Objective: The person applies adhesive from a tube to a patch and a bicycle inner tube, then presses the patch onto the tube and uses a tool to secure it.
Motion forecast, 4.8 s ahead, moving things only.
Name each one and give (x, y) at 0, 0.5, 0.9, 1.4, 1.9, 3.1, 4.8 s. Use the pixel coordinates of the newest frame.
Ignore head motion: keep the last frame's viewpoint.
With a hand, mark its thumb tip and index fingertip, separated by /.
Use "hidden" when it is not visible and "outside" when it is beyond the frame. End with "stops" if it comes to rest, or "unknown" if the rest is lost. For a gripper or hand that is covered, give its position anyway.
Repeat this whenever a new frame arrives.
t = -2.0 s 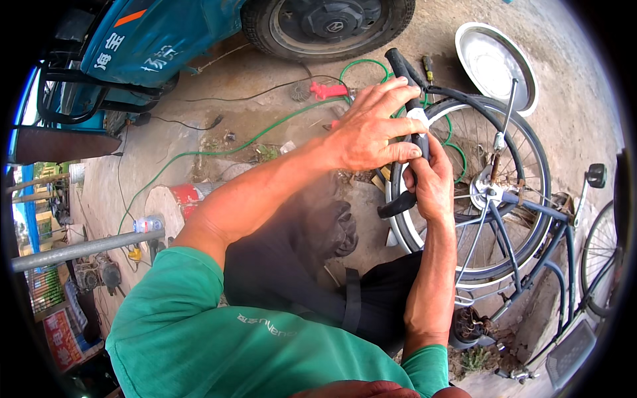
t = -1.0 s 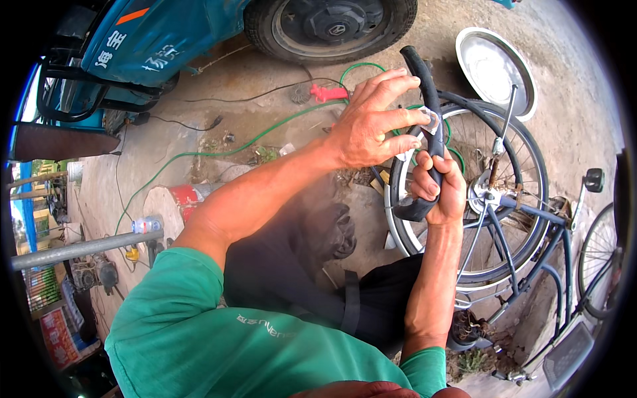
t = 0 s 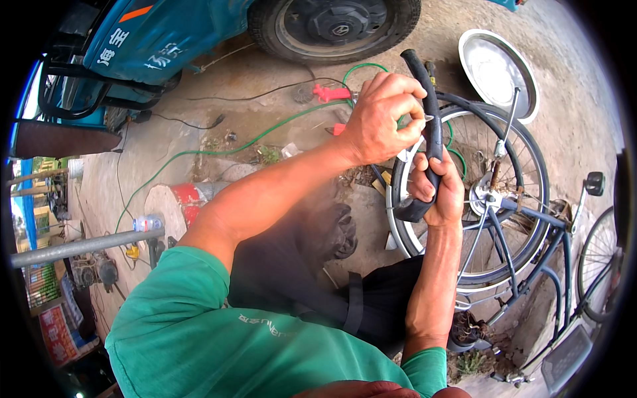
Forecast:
black bicycle inner tube: (434, 138) (432, 137) (430, 139) (432, 146) (429, 140) (414, 148) (433, 146)
orange tire patch with white backing: (428, 117) (426, 106) (433, 122) (430, 127) (422, 106) (422, 118) (435, 135)
left hand: (417, 122)/(416, 118) (420, 102)/(417, 103) (419, 124)/(425, 120) (423, 117)/(422, 118) (411, 100)/(411, 101) (410, 119)/(409, 117) (426, 130)/(423, 126)
right hand: (436, 160)/(426, 134) (437, 161)/(423, 129) (432, 159)/(422, 142) (430, 159)/(422, 142) (430, 161)/(420, 133) (409, 162)/(416, 138) (434, 161)/(425, 136)

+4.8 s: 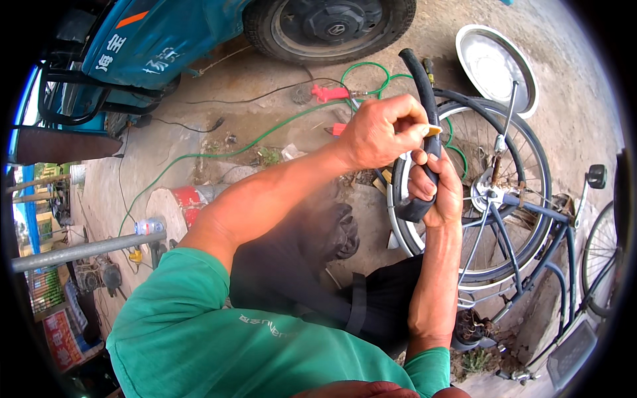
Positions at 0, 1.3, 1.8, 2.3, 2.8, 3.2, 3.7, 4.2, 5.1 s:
black bicycle inner tube: (432, 142) (433, 143) (424, 129) (416, 134) (413, 130) (414, 129) (412, 128) stops
orange tire patch with white backing: (433, 130) (432, 128) (404, 114) (395, 141) (398, 143) (407, 154) (412, 158) stops
left hand: (423, 126)/(421, 122) (421, 124)/(422, 118) (388, 105)/(390, 104) (379, 126)/(381, 126) (382, 128)/(383, 129) (395, 141)/(395, 141) (400, 145)/(400, 144) stops
right hand: (433, 157)/(423, 133) (428, 156)/(422, 137) (421, 151)/(417, 129) (411, 149)/(408, 126) (406, 146)/(406, 125) (410, 147)/(408, 123) (408, 144)/(407, 123) stops

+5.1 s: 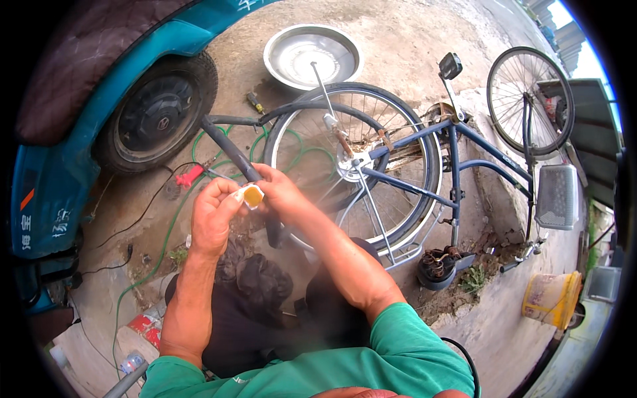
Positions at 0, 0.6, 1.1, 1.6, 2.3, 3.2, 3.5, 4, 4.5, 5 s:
black bicycle inner tube: (249, 172) (249, 174) (249, 167) (241, 159) (244, 157) (250, 169) (249, 174) (255, 185) stops
orange tire patch with white backing: (253, 196) (251, 198) (249, 191) (238, 180) (241, 177) (222, 164) (227, 161) (242, 172) (251, 177) (246, 174)
left hand: (239, 194)/(238, 193) (238, 195)/(239, 195) (237, 190)/(239, 190) (219, 177)/(226, 177) (223, 173)/(228, 176) (215, 167)/(215, 168) (223, 165)/(222, 168) (234, 173)/(232, 176) (244, 181)/(242, 180) (239, 178)/(236, 177)
right hand: (250, 183)/(245, 167) (250, 185)/(244, 169) (254, 184)/(246, 168) (253, 187)/(246, 171) (257, 184)/(249, 171) (252, 186)/(248, 179) (250, 193)/(247, 178) stops

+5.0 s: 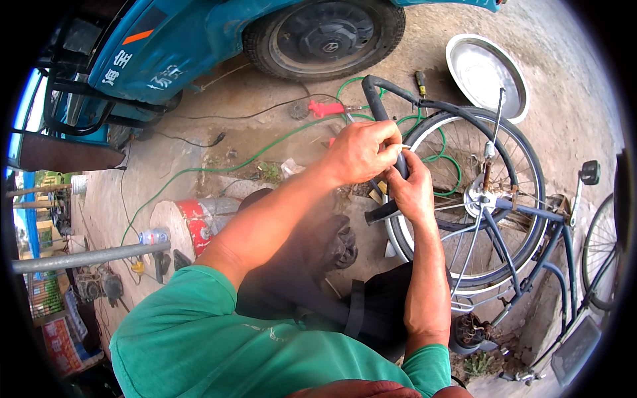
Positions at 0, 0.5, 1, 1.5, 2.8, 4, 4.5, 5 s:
black bicycle inner tube: (400, 162) (407, 155) (409, 148) (409, 159) (408, 150) stops
orange tire patch with white backing: (405, 146) (408, 143) (413, 153) (410, 151) (399, 131) (397, 127) (398, 129) (399, 131)
left hand: (397, 145)/(393, 142) (400, 145)/(398, 143) (403, 150)/(400, 148) (404, 147)/(401, 146) (385, 118)/(387, 121) (386, 117)/(386, 120) (392, 126)/(390, 126) (392, 128)/(391, 128)
right hand: (387, 166)/(392, 152) (396, 162)/(394, 152) stops

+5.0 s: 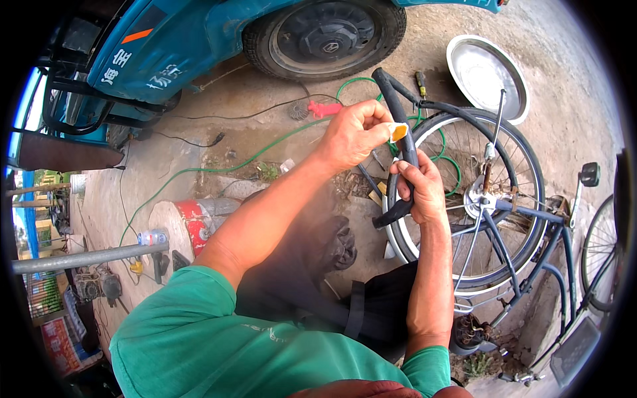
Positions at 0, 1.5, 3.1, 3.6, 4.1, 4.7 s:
orange tire patch with white backing: (399, 132) (402, 124) (402, 128) (400, 125) (396, 120) (404, 128)
left hand: (393, 128)/(391, 129) (394, 123)/(393, 121) (391, 124)/(392, 124) (389, 120)/(391, 122) (386, 116)/(388, 114) (393, 126)/(396, 126)

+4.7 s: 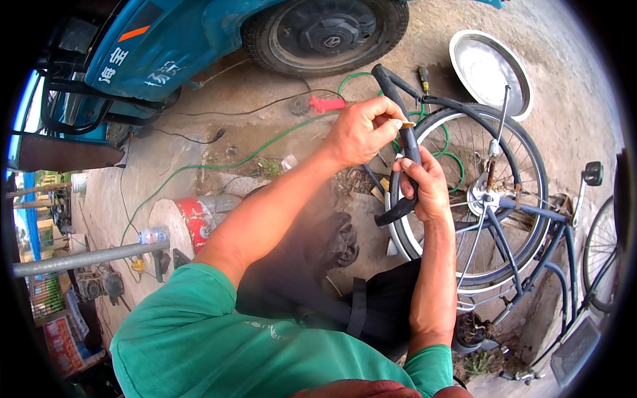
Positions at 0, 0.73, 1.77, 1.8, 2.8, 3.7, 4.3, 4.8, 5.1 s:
black bicycle inner tube: (409, 142) (411, 144) (411, 144) (411, 144) (411, 144) (412, 145) (414, 148) (416, 153) (416, 154)
orange tire patch with white backing: (407, 124) (409, 124) (408, 123) (408, 124) (408, 121) (412, 128) (415, 133) (416, 137) (416, 139)
left hand: (396, 122)/(399, 122) (399, 123)/(400, 123) (398, 121)/(400, 121) (398, 122)/(400, 121) (398, 121)/(399, 121) (400, 130)/(404, 127) (399, 137)/(407, 134) (406, 147)/(409, 144) (403, 150)/(412, 144)

